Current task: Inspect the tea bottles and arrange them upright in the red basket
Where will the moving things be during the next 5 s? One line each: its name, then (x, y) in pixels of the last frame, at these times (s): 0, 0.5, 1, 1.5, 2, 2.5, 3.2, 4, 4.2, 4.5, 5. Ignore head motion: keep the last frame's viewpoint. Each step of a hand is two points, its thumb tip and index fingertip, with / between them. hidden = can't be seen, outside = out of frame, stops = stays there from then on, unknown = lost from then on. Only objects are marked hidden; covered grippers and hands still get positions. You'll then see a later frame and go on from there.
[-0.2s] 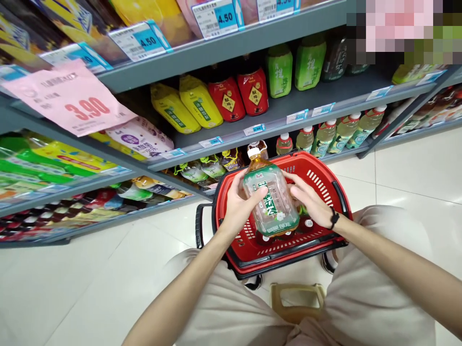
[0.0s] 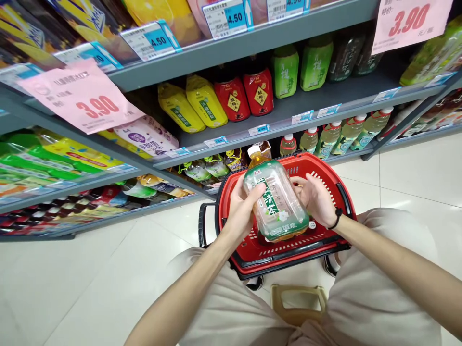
large green-label tea bottle with white cap: (275, 199) (280, 202) (280, 205) (280, 207) (278, 205) (275, 205) (269, 206) (267, 207) stops
left hand: (265, 184)/(258, 174) (283, 198)/(269, 169) (290, 213)/(272, 174) (285, 198)/(272, 174) (280, 189)/(272, 176) (258, 174)/(262, 181) (252, 171)/(258, 174) (238, 171)/(258, 179) (239, 172)/(258, 180) (239, 169)/(256, 178) (249, 174)/(249, 178)
right hand: (302, 174)/(286, 183) (290, 188)/(275, 194) (293, 190)/(280, 195) (290, 193)/(276, 197) (290, 191)/(274, 196) (283, 190)/(270, 200) (269, 220)/(269, 202) (270, 224)/(270, 204) (269, 223)/(269, 205) (279, 200)/(270, 204) (282, 199)/(281, 208)

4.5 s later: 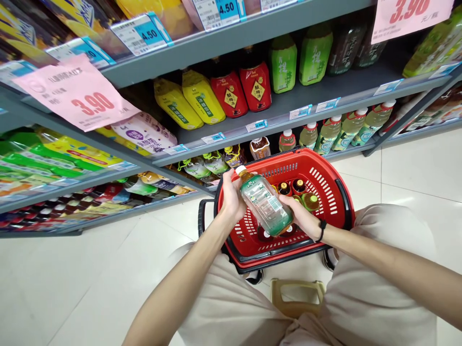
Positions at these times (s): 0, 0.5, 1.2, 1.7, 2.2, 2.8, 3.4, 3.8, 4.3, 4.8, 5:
large green-label tea bottle with white cap: (265, 203) (262, 204) (250, 195) (260, 190) (261, 189) (260, 187) (261, 190) (260, 195) (254, 193) (261, 206) (259, 204)
left hand: (235, 165)/(253, 174) (244, 170)/(245, 174) (224, 163)/(226, 167) (237, 163)/(242, 164) (243, 163)/(243, 169) (238, 161)/(239, 168) (227, 158)/(242, 168) (223, 161)/(237, 167) (211, 167)/(234, 166) (220, 176)/(251, 167) (215, 173)/(251, 168)
right hand: (275, 195)/(266, 199) (279, 195)/(277, 204) (277, 191)/(259, 204) (283, 187)/(273, 191) (280, 194)/(281, 184) (287, 180)/(269, 187) (275, 221)/(285, 171) (277, 223)/(281, 189) (282, 201)/(279, 176) (283, 188)/(263, 201) (281, 190)/(266, 191)

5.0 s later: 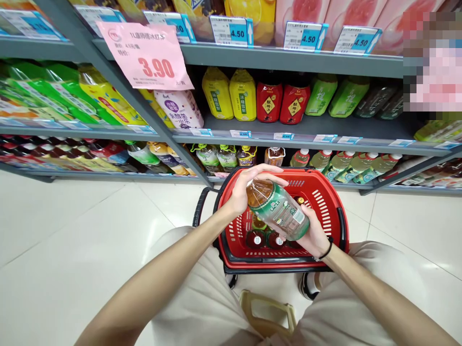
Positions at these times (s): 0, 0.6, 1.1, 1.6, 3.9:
large green-label tea bottle with white cap: (278, 209) (284, 205) (287, 200) (293, 196) (247, 218)
left hand: (261, 168)/(283, 174) (267, 172)/(289, 182) (267, 171)/(286, 178) (275, 175)/(284, 180) (250, 212)/(242, 216)
right hand: (298, 202)/(279, 198) (306, 196)/(296, 193) (316, 193)/(305, 188) (324, 189)/(316, 184) (287, 223)/(287, 225)

